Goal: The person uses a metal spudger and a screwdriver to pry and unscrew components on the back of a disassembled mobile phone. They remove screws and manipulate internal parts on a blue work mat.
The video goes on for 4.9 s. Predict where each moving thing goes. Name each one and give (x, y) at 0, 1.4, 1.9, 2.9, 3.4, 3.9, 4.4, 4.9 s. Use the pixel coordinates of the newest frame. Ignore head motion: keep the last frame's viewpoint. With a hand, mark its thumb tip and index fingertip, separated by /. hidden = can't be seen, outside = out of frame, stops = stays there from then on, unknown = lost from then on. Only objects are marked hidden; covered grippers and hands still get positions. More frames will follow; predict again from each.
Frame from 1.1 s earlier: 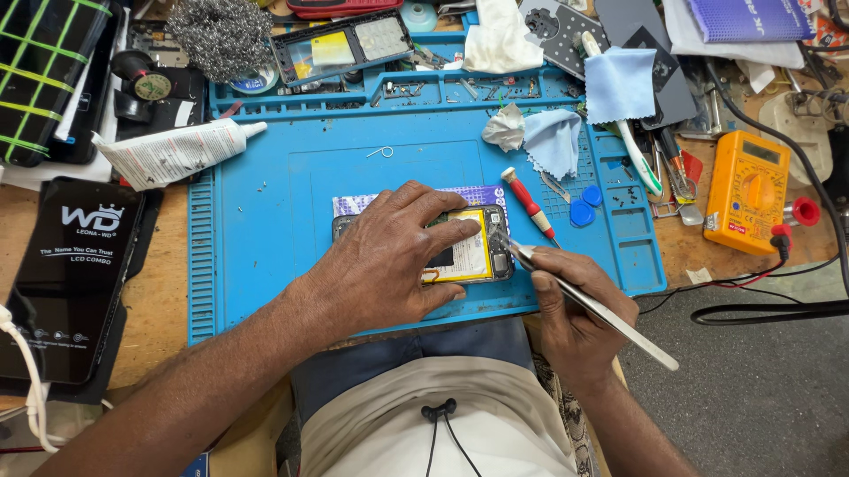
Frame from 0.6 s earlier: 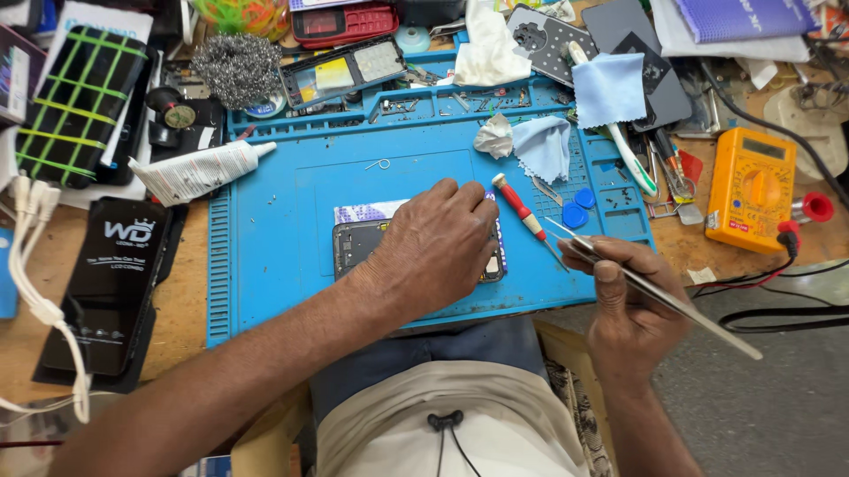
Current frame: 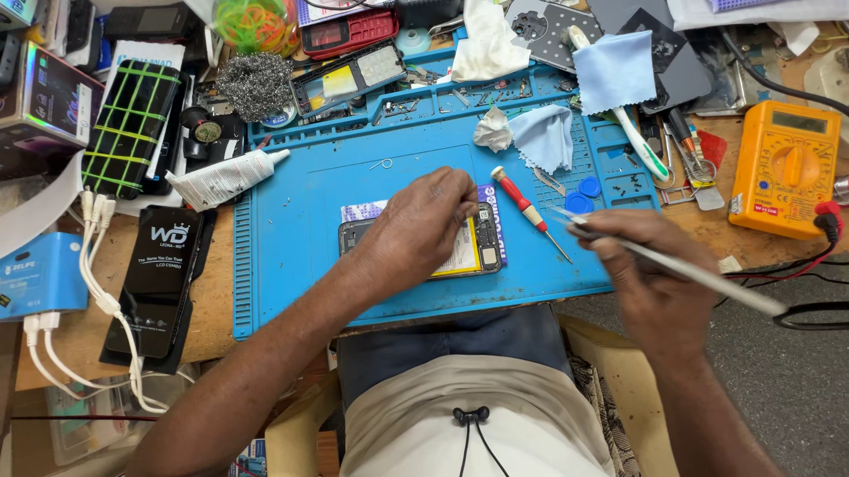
long metal tweezers: (670, 262) (467, 232) (450, 238) (443, 228) (445, 217) (451, 225) (490, 172) (549, 277)
left hand: (472, 205)/(462, 202) (425, 289)/(413, 174) (411, 302)/(401, 167) (405, 299)/(388, 154) (405, 305)/(386, 156) (405, 305)/(374, 144) (405, 301)/(372, 142) (343, 278)/(338, 264)
right hand: (595, 239)/(594, 221) (475, 237)/(456, 212) (472, 229)/(453, 210) (468, 217)/(445, 200) (457, 219)/(441, 202) (461, 231)/(453, 206) (478, 190)/(479, 182) (523, 295)/(529, 285)

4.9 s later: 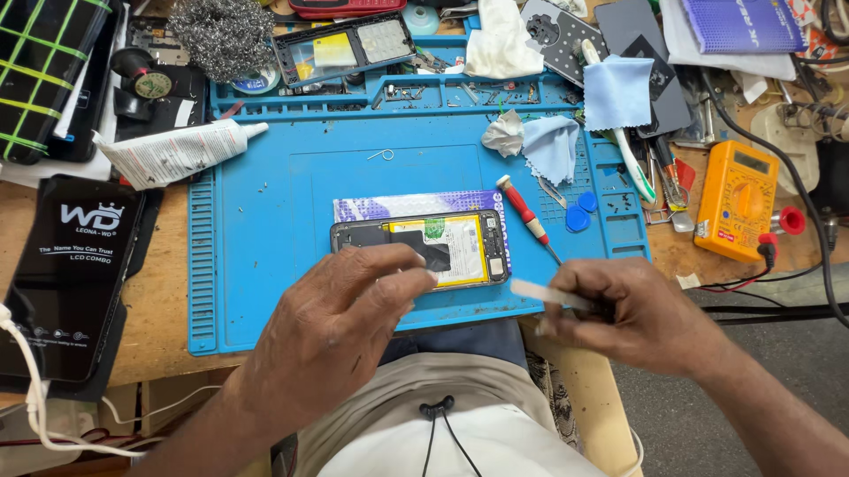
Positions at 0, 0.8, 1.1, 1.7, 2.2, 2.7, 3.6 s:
long metal tweezers: (584, 303) (536, 350) (690, 254) (594, 285) (580, 295) (570, 294) (569, 297)
left hand: (407, 311)/(404, 296) (430, 411)/(423, 409) (247, 392)/(244, 376) (232, 333)/(230, 328) (348, 273)/(327, 204) (438, 302)/(432, 190) (439, 298)/(428, 187)
right hand: (557, 320)/(562, 310) (522, 364)/(515, 357) (726, 216)/(638, 253) (543, 266)/(538, 245) (535, 270)/(530, 251) (530, 269)/(525, 250) (529, 267)/(526, 246)

